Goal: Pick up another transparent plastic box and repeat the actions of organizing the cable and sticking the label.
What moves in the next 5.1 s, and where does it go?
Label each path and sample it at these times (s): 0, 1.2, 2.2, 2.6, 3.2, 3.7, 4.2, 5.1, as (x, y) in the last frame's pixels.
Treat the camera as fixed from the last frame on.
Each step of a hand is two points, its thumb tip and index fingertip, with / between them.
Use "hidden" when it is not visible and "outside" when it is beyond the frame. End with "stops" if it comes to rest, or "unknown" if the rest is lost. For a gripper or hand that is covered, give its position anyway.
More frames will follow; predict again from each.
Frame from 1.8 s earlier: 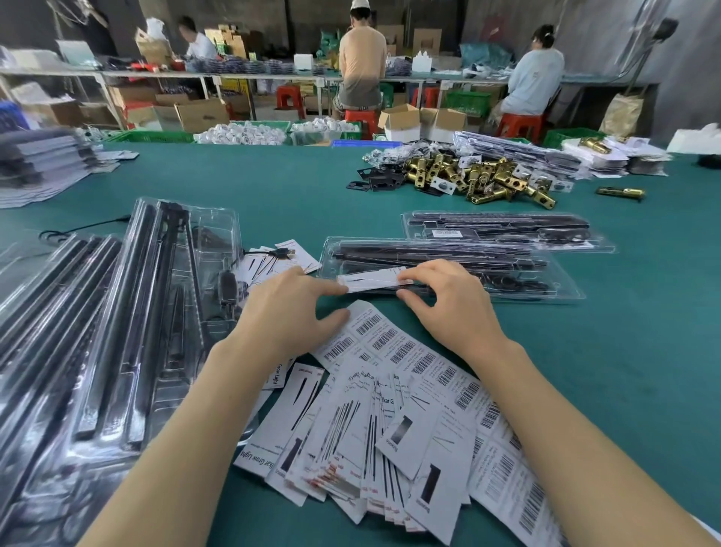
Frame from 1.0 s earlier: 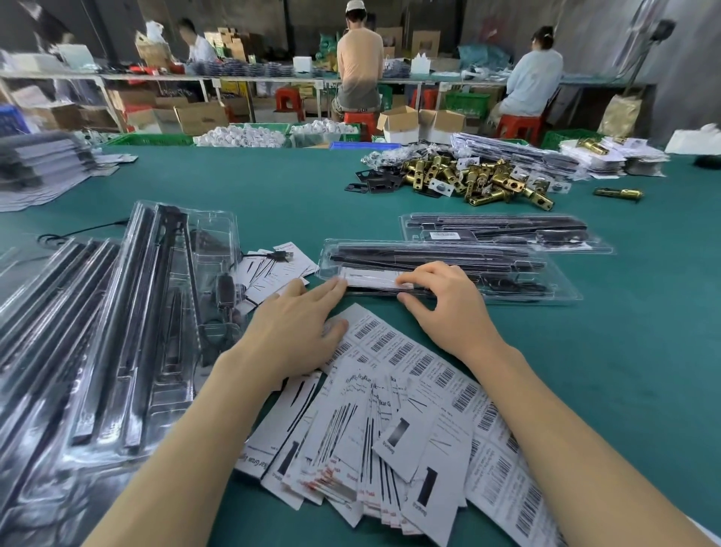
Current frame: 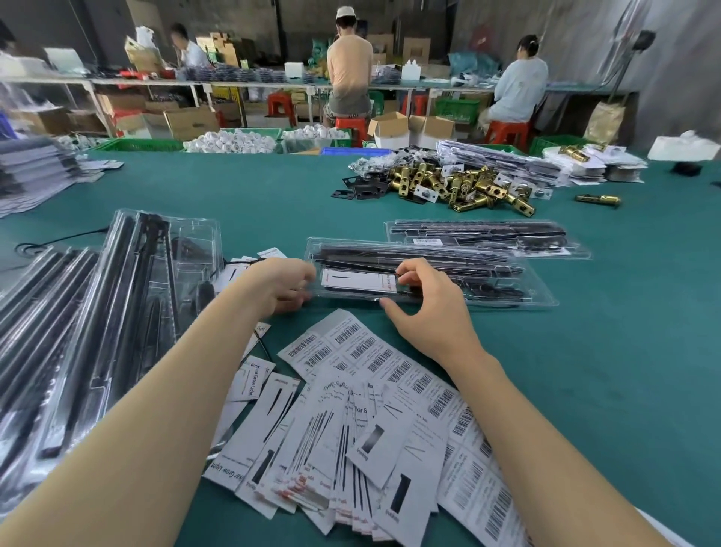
clear plastic box with black light parts: (430, 273) (427, 264) (445, 238) (447, 234) (437, 237) (454, 240) (397, 243) (365, 243)
white product card: (359, 281) (366, 265) (375, 280) (376, 285) (367, 284) (387, 284) (337, 261) (294, 268)
left hand: (311, 281)/(307, 281) (354, 259)/(345, 260) (326, 284)/(330, 275) (320, 296)/(326, 285) (310, 292)/(317, 282) (338, 292)/(336, 284) (297, 249)/(296, 253) (234, 249)/(257, 253)
right hand: (383, 298)/(395, 275) (403, 295)/(409, 271) (437, 265)/(437, 260) (436, 262)/(438, 262) (430, 263)/(440, 264) (450, 264)/(461, 263) (465, 250)/(456, 259) (482, 266)/(487, 273)

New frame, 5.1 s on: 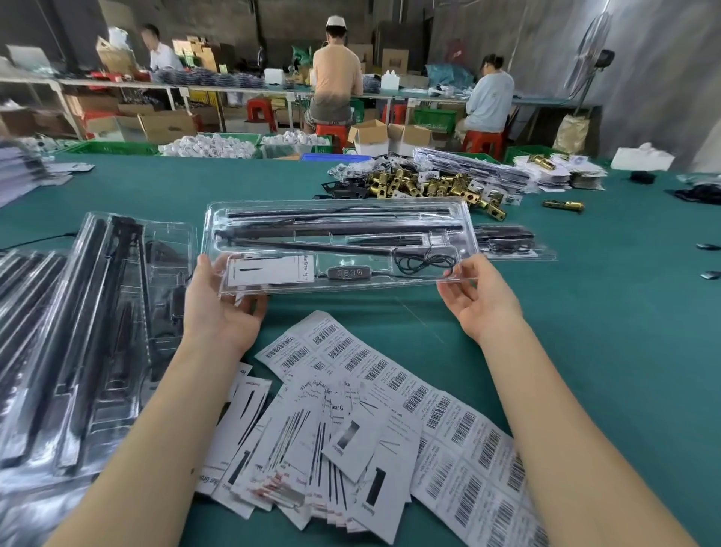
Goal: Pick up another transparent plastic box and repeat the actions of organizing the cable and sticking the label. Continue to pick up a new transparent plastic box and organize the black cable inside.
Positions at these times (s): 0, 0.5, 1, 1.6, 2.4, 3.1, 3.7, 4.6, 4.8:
clear plastic box with black light parts: (341, 245) (343, 245) (364, 258) (362, 257) (419, 237) (393, 275) stops
white product card: (270, 270) (275, 274) (305, 278) hidden hidden hidden hidden hidden hidden
left hand: (210, 251)/(233, 255) (214, 252)/(238, 250) (261, 280)/(258, 276) (232, 230)/(271, 254) (288, 241)/(302, 263) (279, 275)/(277, 278) (291, 285)/(283, 289) (321, 309)/(321, 304) (327, 301)/(334, 303)
right hand: (455, 266)/(459, 273) (460, 272)/(462, 273) (483, 267)/(493, 262) (375, 258)/(361, 245) (438, 237)/(438, 236) (448, 273)/(446, 294) (346, 322)/(353, 321) (335, 322)/(337, 309) (342, 315)/(340, 301)

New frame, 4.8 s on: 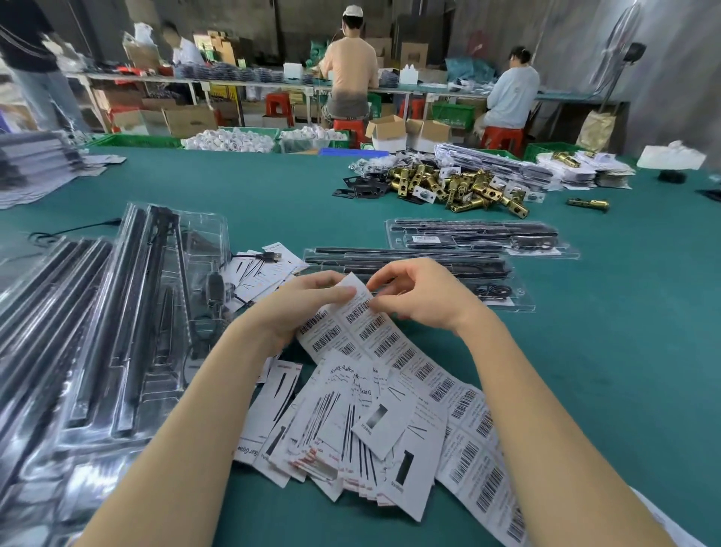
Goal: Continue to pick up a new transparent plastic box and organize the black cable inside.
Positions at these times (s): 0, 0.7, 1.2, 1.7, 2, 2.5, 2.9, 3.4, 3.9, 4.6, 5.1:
sheet of barcode labels: (448, 391) (453, 396) (450, 393) (452, 395) (453, 396) (454, 394) (454, 395) (455, 395) (454, 404) (456, 411) (456, 424)
left hand: (354, 292)/(360, 294) (348, 285)/(355, 281) (343, 283)/(351, 282) (348, 285)/(349, 281) (348, 282)/(354, 283) (351, 290)/(354, 291) (355, 297)/(355, 295) (351, 297)/(353, 298) (349, 292)/(351, 296) (344, 286)/(348, 291) (344, 286)/(344, 293)
right hand: (368, 305)/(366, 292) (357, 290)/(356, 281) (358, 293)/(352, 284) (358, 292)/(356, 285) (364, 289)/(359, 282) (362, 298)/(357, 289) (362, 297)/(355, 289) (364, 296)/(360, 294) (359, 288)/(354, 286) (360, 291)/(353, 285) (362, 288)/(358, 279)

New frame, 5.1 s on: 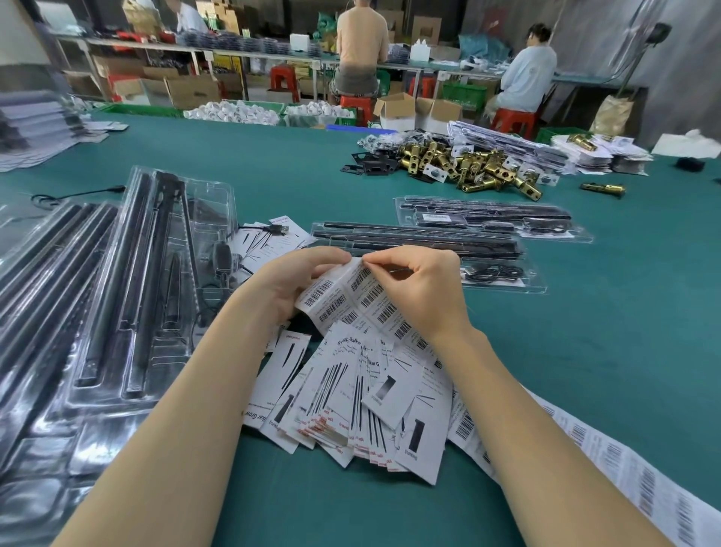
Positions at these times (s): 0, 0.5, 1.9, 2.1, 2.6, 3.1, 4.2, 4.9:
sheet of barcode labels: (462, 400) (469, 372) (463, 373) stops
small barcode sticker: (357, 275) (396, 222) (382, 257) (383, 254) (414, 242) (365, 252) (364, 260) (363, 262)
left hand: (354, 260)/(353, 267) (331, 255)/(328, 253) (376, 248)/(384, 244) (383, 247)/(380, 237) (332, 269)/(329, 251) (336, 269)/(331, 258) (338, 278)/(349, 267) (336, 279)/(349, 268)
right hand: (374, 262)/(370, 252) (408, 220)/(409, 218) (386, 241)/(390, 234) (389, 243)/(389, 242) (427, 231)/(429, 231) (371, 242)/(377, 244) (366, 249)/(373, 250) (368, 252)/(374, 251)

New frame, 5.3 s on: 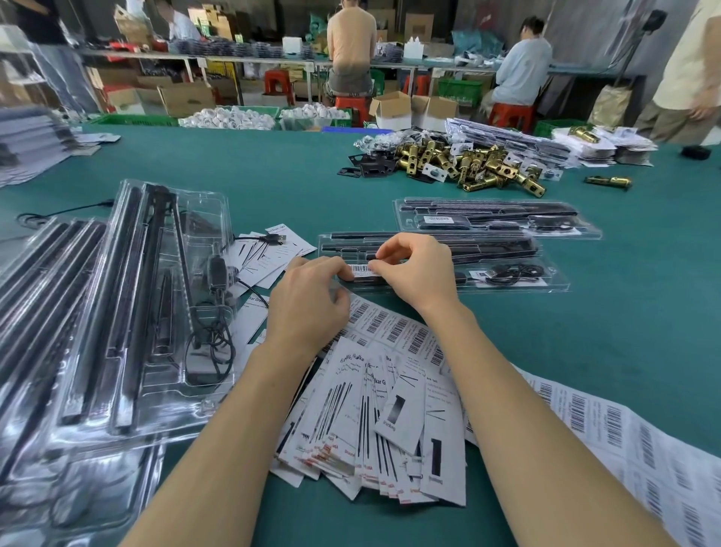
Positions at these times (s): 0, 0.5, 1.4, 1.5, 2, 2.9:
clear plastic box with black light parts: (446, 259) (446, 259) (453, 259) (455, 258) (485, 240) (504, 210)
small barcode sticker: (363, 271) (362, 270) (368, 268) (371, 267) (405, 242) (454, 205)
left hand: (335, 289)/(349, 278) (339, 285)/(351, 262) (336, 240)/(319, 258) (335, 227)/(311, 245) (410, 232)/(401, 240) (442, 216)/(403, 205)
right hand: (370, 260)/(377, 257) (369, 254)/(383, 248) (394, 251)/(396, 245) (393, 252)/(393, 248) (399, 223)/(395, 242) (387, 272)/(378, 282)

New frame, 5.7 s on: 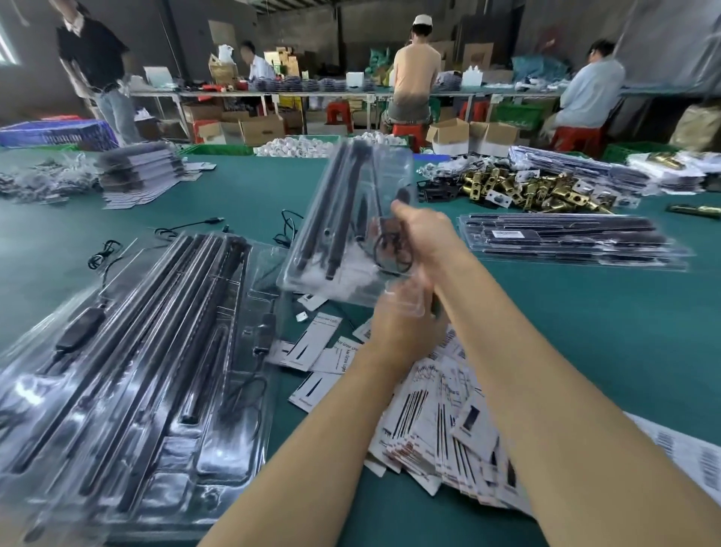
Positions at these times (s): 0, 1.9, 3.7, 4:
clear plastic box with black light parts: (351, 223) (474, 272) (511, 260) (547, 202)
black cable with controller: (392, 246) (358, 211) (461, 215) (464, 243)
left hand: (438, 303)/(430, 302) (433, 294)/(418, 298) (436, 230)/(437, 224) (431, 254)/(404, 243)
right hand: (391, 207)/(390, 218) (378, 207)/(371, 220) (507, 269)/(507, 254) (532, 236)/(514, 251)

